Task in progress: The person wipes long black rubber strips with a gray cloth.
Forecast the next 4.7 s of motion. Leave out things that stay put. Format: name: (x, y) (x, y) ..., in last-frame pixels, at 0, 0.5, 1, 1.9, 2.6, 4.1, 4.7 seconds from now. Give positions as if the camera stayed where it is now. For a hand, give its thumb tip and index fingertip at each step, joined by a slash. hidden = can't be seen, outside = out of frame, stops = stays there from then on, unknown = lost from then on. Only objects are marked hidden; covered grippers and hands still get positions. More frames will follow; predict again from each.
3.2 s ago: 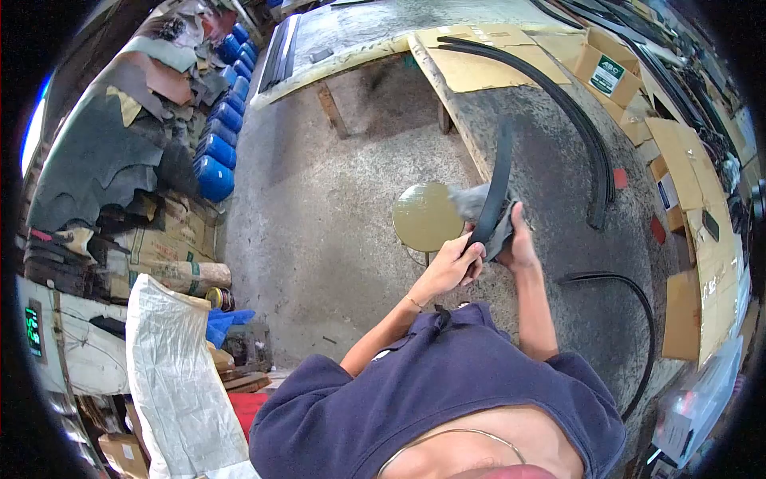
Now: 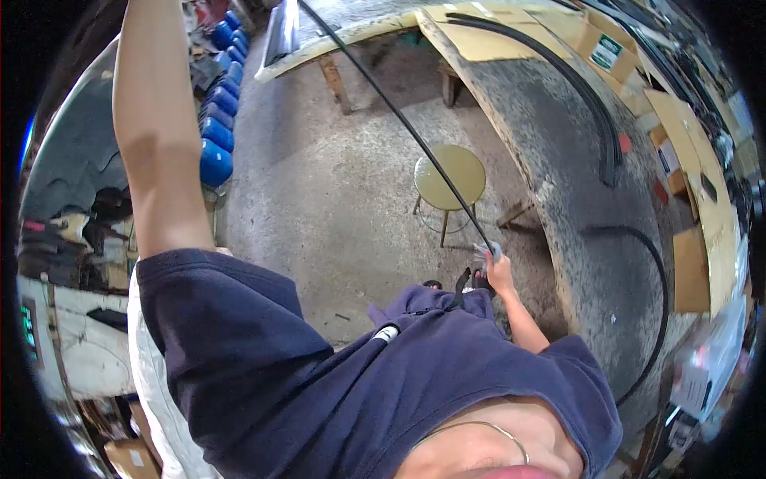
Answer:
gray cloth: hidden hidden (675, 149) (540, 369) (591, 441) (600, 423) (585, 427)
long black rubber strip: hidden hidden (545, 101) (620, 162) (664, 284) (665, 334) (664, 329)

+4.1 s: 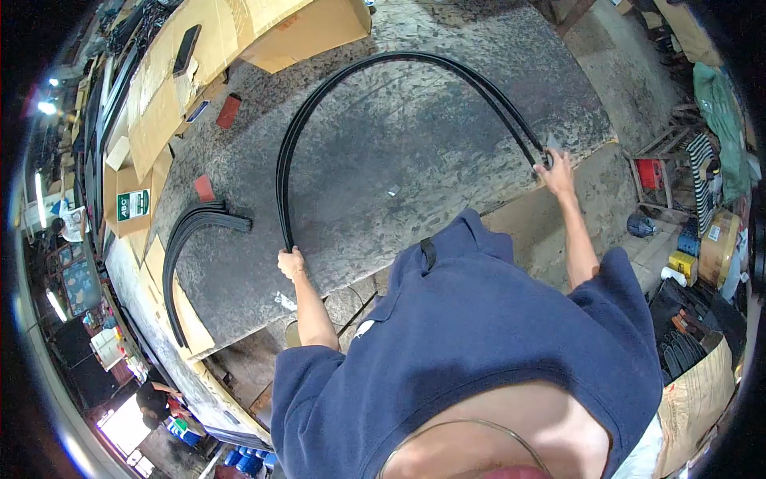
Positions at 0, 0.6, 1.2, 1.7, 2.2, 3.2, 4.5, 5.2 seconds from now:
gray cloth: (545, 163) (550, 169) (558, 173) (556, 211) (485, 264) (271, 320) (293, 376) (267, 392)
long black rubber strip: (401, 59) (395, 57) (332, 83) hidden hidden hidden hidden hidden
long black rubber strip: hidden hidden hidden hidden hidden (234, 330) (259, 372) (246, 382)
left hand: (294, 247)/(285, 251) (298, 263)/(292, 269) (302, 281)/(289, 285) (302, 250)/(281, 243) (249, 247)/(246, 247) (271, 324)/(268, 314) (333, 383)/(324, 379) (280, 386)/(288, 383)
right hand: (539, 164)/(548, 149) (540, 144)/(547, 151) (561, 155)/(563, 150) (570, 209)/(569, 206) (491, 262)/(490, 258) (273, 320)/(265, 314) (291, 371)/(297, 375) (252, 386)/(263, 395)

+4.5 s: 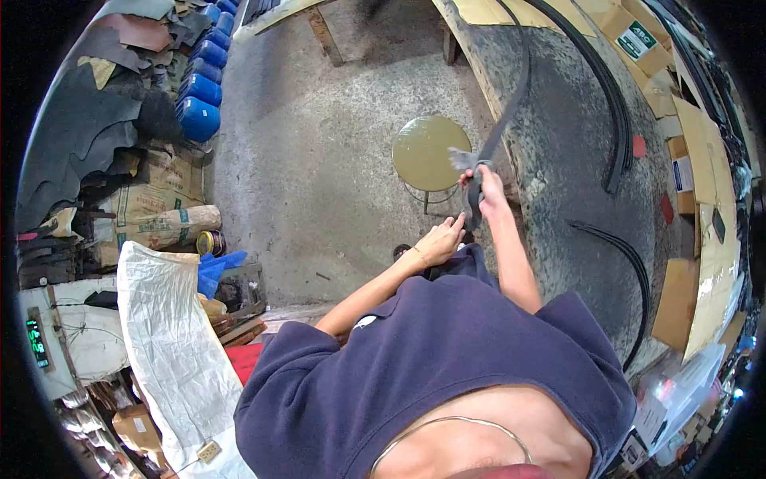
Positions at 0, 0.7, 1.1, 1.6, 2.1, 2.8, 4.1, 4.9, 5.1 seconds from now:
gray cloth: (469, 163) (484, 126) (497, 71) (522, 65) (442, 44) (430, 46) (562, 87) (582, 119) (510, 173)
long black rubber strip: (503, 123) (501, 97) (460, 134) (446, 140) (415, 128) (424, 122) (549, 163) (494, 158) (498, 151)
left hand: (461, 233)/(462, 215) (473, 143)/(464, 151) (422, 173)/(412, 178) (400, 166)/(396, 169) (425, 120)/(418, 112) (436, 123)/(432, 138) (533, 190)/(529, 207) (495, 186)/(499, 198) (485, 178)/(489, 191)
right hand: (479, 165)/(471, 171) (502, 109)/(478, 114) (514, 74)/(502, 79) (544, 65)/(526, 73) (466, 37)/(451, 55) (452, 33)/(448, 61) (601, 87)/(583, 99) (616, 114)/(584, 88) (552, 142)/(493, 128)

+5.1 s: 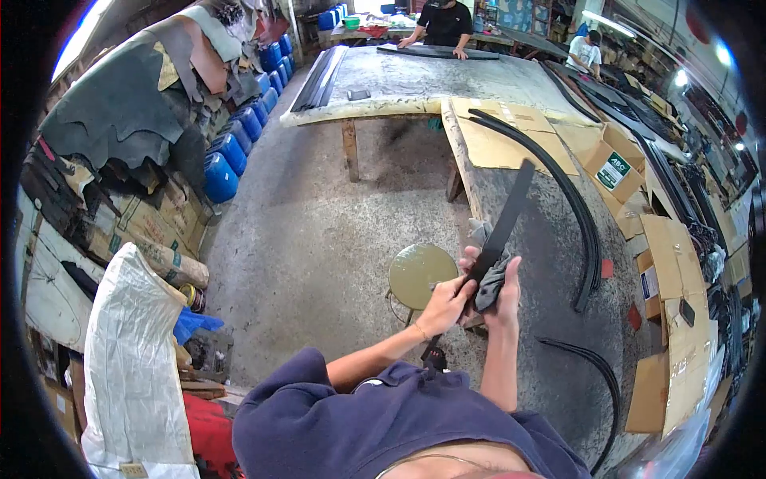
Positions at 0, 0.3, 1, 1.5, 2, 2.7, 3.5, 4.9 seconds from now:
gray cloth: (492, 275) (454, 286) (411, 403) (466, 439) (433, 452) outside (536, 406) (442, 347)
long black rubber strip: (485, 261) (461, 308) (467, 298) (472, 281) (437, 452) (346, 396) (481, 429) (445, 370)
left hand: (473, 281)/(475, 292) (418, 265)/(425, 261) outside/(547, 40) (356, 298)/(421, 276) (458, 452)/(446, 447) (362, 357)/(343, 366) (471, 428)/(462, 425) (440, 369)/(442, 362)
right hand: (522, 253)/(483, 244) (465, 284)/(457, 292) (403, 400)/(409, 400) (462, 439)/(470, 443) (425, 455)/(441, 448) (536, 478)/(526, 474) (574, 399)/(548, 408) (461, 362)/(444, 354)

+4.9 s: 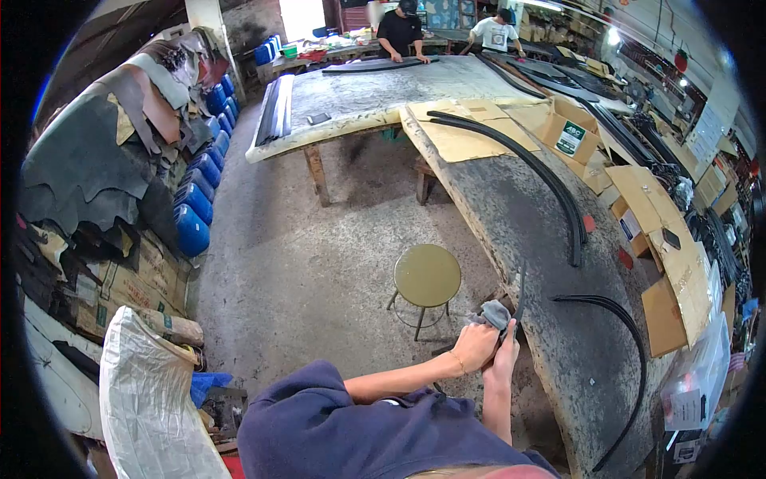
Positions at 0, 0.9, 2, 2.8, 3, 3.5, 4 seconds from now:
gray cloth: (492, 315) (530, 335) (658, 376) (633, 389) (658, 383) (643, 364) (685, 336)
long black rubber strip: (500, 335) (529, 336) (631, 399) (626, 404) (629, 413) (627, 378) (630, 359)
left hand: (495, 337)/(494, 330) (514, 341)/(508, 345) (626, 408)/(616, 409) (626, 423)/(617, 405) (622, 427)/(615, 416) (615, 390)/(613, 384) (593, 377)/(584, 380)
right hand: (514, 321)/(495, 322) (561, 336)/(541, 312) (676, 364)/(668, 367) (652, 374)/(643, 377) (679, 375)/(670, 373) (653, 351)/(644, 351) (707, 320)/(700, 325)

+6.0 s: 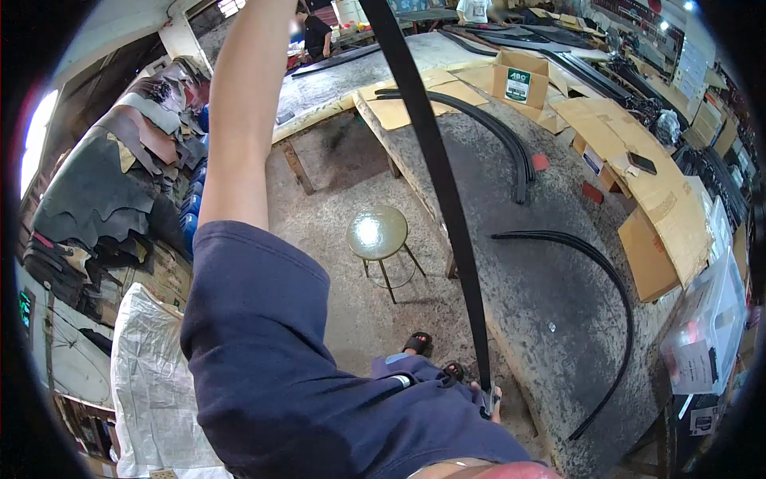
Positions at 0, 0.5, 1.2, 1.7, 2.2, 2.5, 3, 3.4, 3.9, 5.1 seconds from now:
gray cloth: hidden hidden (612, 186) (734, 206) outside outside (557, 430) (572, 446) (553, 321) (474, 300)
long black rubber strip: hidden hidden (569, 168) (591, 259) (550, 381) (627, 329) (633, 320) (626, 329) (649, 316) (608, 256)

